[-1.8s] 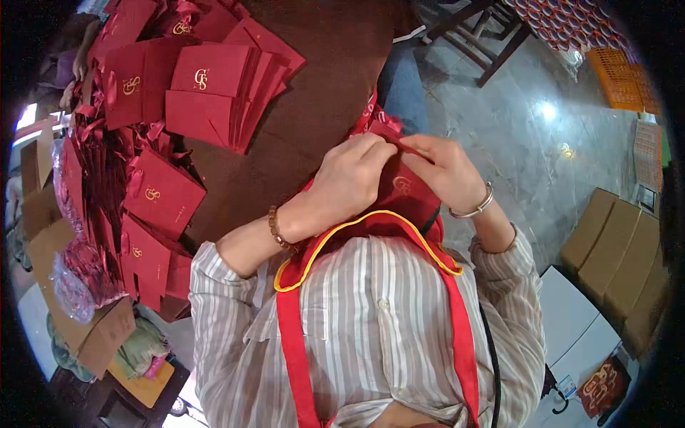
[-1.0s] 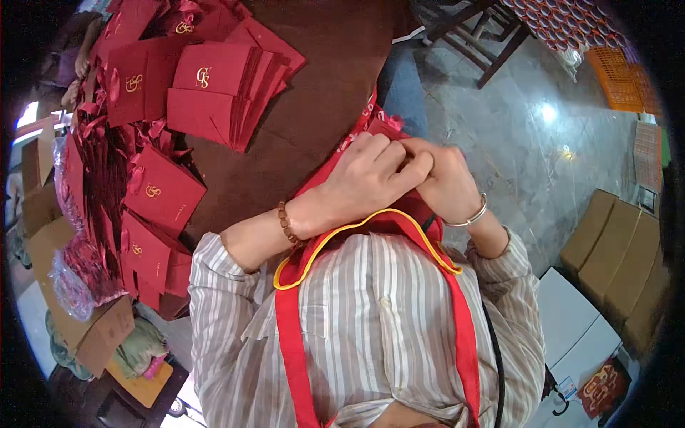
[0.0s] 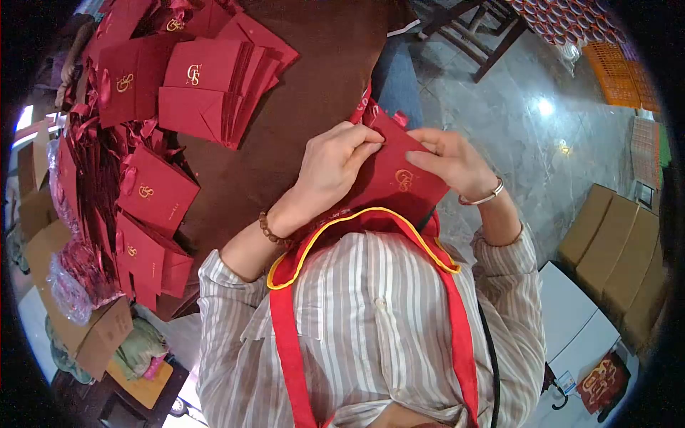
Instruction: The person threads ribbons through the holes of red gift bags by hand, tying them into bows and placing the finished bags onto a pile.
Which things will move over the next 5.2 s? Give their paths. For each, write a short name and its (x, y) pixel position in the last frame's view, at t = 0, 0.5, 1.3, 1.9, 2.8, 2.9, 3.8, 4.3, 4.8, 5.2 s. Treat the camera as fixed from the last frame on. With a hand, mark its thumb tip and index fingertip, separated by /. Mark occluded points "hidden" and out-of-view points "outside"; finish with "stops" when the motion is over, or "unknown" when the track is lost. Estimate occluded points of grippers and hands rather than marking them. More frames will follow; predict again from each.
red satin ribbon: (381, 143) (389, 146) (387, 146) (386, 145) (391, 148) (391, 149) (392, 147) (393, 145) (393, 152) (393, 154)
left hand: (374, 148)/(374, 139) (386, 147)/(382, 141) (380, 160)/(380, 156) (377, 145)/(373, 141) (386, 150)/(382, 144) (386, 151)/(383, 145) (378, 171)/(389, 160) (384, 146)/(385, 140) (385, 153)/(386, 148) (384, 155)/(383, 152)

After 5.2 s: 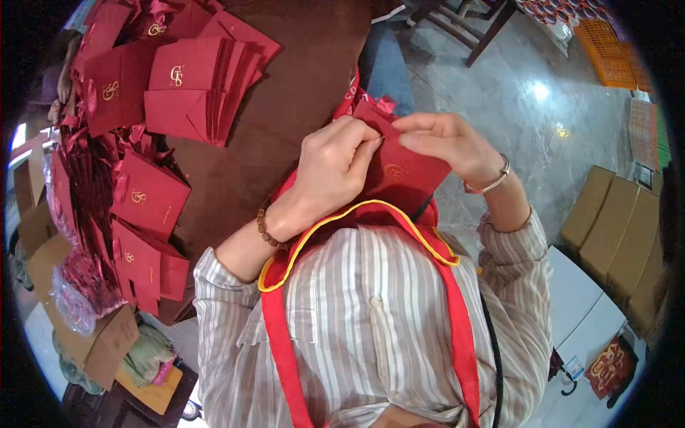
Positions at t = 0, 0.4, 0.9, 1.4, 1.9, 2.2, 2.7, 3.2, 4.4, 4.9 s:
red gift bag with gold logo: (394, 171) (394, 170) (389, 171) (389, 170) (382, 172) (382, 172) (384, 172) (385, 170) (368, 155) (367, 148)
red satin ribbon: (382, 139) (375, 139) (366, 139) (370, 132) (374, 132) (391, 120) (374, 125) (359, 136) (405, 155) (382, 148)
left hand: (372, 141)/(371, 138) (369, 146)/(370, 143) (367, 146)/(368, 111) (369, 141)/(376, 115) (362, 121)/(350, 125) (360, 121)/(350, 127) (355, 122)/(347, 123) (354, 145)/(346, 101) (417, 202)/(443, 193) (441, 201)/(456, 193)
right hand: (405, 140)/(387, 130) (402, 149)/(383, 131) (406, 148)/(387, 128) (416, 150)/(393, 138) (409, 120)/(402, 113) (439, 100)/(436, 92) (427, 139)/(427, 132) (429, 153)/(428, 150) (414, 149)/(412, 146) (417, 150)/(419, 144)

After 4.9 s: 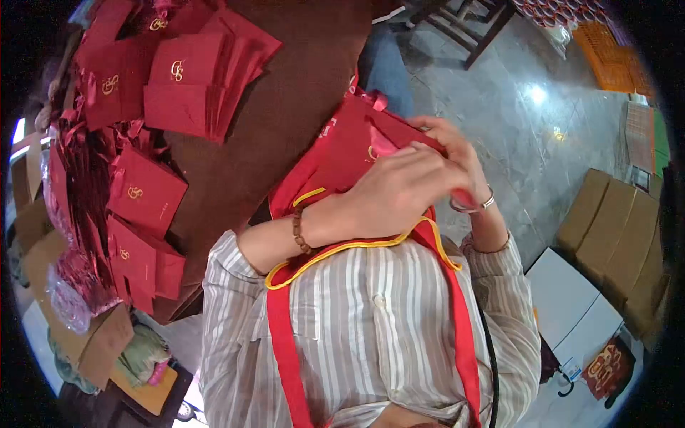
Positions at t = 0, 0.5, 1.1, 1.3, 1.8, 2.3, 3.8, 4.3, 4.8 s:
red gift bag with gold logo: (366, 146) (395, 163) (395, 157) (398, 162) (398, 165) (404, 166) (383, 187) (362, 176) (368, 140)
red satin ribbon: (382, 144) (403, 146) (370, 138) (371, 141) (367, 131) (365, 131) (401, 183) (402, 147) (393, 104)
left hand: (440, 198)/(455, 189) (393, 149)/(397, 140) (386, 171)/(394, 163) (380, 159)/(391, 152) (403, 153)/(404, 144) (403, 161)/(406, 155) (389, 152)/(387, 145) (421, 81)/(411, 75) (333, 63)/(332, 45)
right hand: (416, 148)/(418, 142) (430, 157)/(417, 148) (435, 160)/(418, 149) (435, 160)/(418, 150) (428, 161)/(420, 147) (430, 163)/(423, 151) (413, 183)/(411, 171) (400, 191)/(397, 178) (425, 129)/(416, 127)

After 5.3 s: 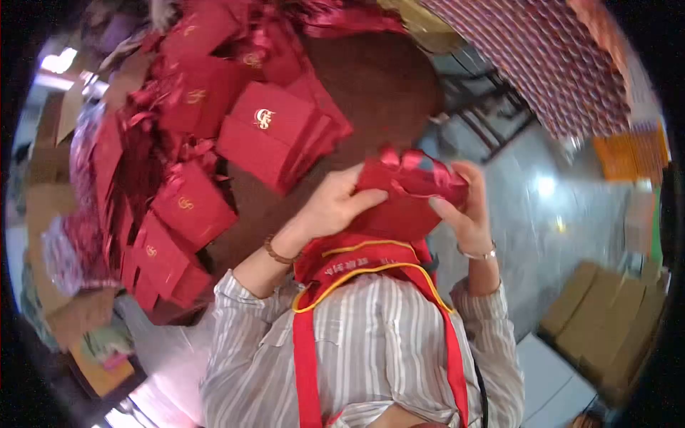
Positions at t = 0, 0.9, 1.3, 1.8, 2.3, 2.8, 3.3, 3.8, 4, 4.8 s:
red gift bag with gold logo: (405, 199) (128, 99) (138, 96) stops
red satin ribbon: (415, 190) (88, 113) (107, 104) (107, 104) (107, 104) hidden hidden hidden hidden hidden
red gift bag with gold logo: (262, 133) (262, 133) (262, 133) (256, 134) (384, 127) (406, 198) (420, 172) (416, 155) (417, 173) (409, 184)
red satin ribbon: hidden hidden hidden hidden hidden hidden hidden hidden (347, 39) (338, 59)
left hand: (382, 195)/(389, 175) (101, 127)/(95, 125) (99, 145)/(98, 142) (261, 178)/(231, 161) (368, 198)/(372, 180) (397, 169)/(398, 148) (410, 116)/(413, 108) (348, 32)/(347, 29) (342, 35)/(339, 35) (381, 78)/(379, 68)
right hand: (436, 196)/(445, 178) (323, 128)/(316, 114) (308, 121)/(312, 97) (304, 129)/(307, 107) (419, 118)/(431, 84) (435, 180)/(445, 153) (430, 144)/(442, 136) (443, 138)/(441, 132) (431, 144)/(429, 141) (420, 154)/(419, 160)

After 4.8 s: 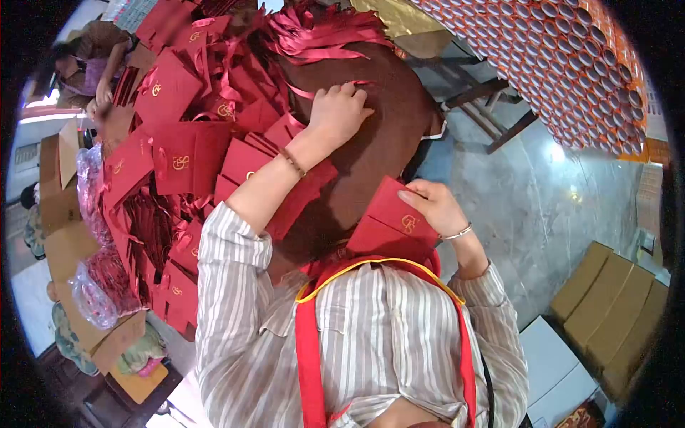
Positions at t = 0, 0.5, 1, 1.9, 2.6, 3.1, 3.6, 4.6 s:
red gift bag with gold logo: (396, 223) (417, 228) (405, 239) (401, 242) (404, 242) stops
red satin ribbon: (312, 95) (377, 153) (343, 175) (340, 177) (342, 182) stops
left hand: (362, 109)/(358, 98) (391, 142)/(391, 139) (385, 208)/(387, 203) (379, 212)/(374, 211) (387, 220)/(386, 215) (390, 222)/(389, 216) (396, 225)/(397, 221) (399, 220)/(401, 218)
right hand: (404, 195)/(406, 197) (433, 204)/(427, 202) (414, 215)/(410, 212) (408, 214)/(407, 212) (408, 219)/(407, 217) (411, 221)/(409, 218) (414, 226)/(409, 219) (419, 225)/(415, 213)

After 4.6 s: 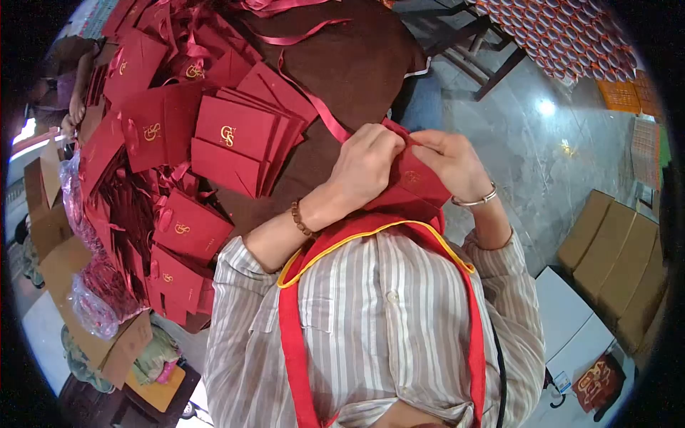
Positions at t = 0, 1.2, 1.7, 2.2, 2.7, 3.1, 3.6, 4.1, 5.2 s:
red gift bag with gold logo: (407, 180) (416, 183) (416, 183) (413, 185) (410, 190) (411, 192) (414, 193) (414, 191) (407, 183)
red satin ribbon: (326, 116) (336, 124) (340, 125) (337, 123) (334, 117) (344, 125) (379, 161) (385, 159) (359, 132)
left hand: (394, 148)/(396, 144) (400, 166)/(402, 159) (400, 166)/(403, 163) (403, 156)/(412, 143) (400, 136)/(406, 138) (400, 139)/(401, 143) (402, 143)/(402, 147) (392, 143)/(393, 147) (287, 120)/(293, 106)
right hand: (417, 151)/(411, 141) (424, 157)/(417, 145) (421, 163)/(413, 153) (420, 161)/(412, 149) (435, 157)/(414, 152) (428, 144)/(416, 147) (422, 144)/(422, 134) (458, 129)/(456, 131) (449, 167)/(443, 170)

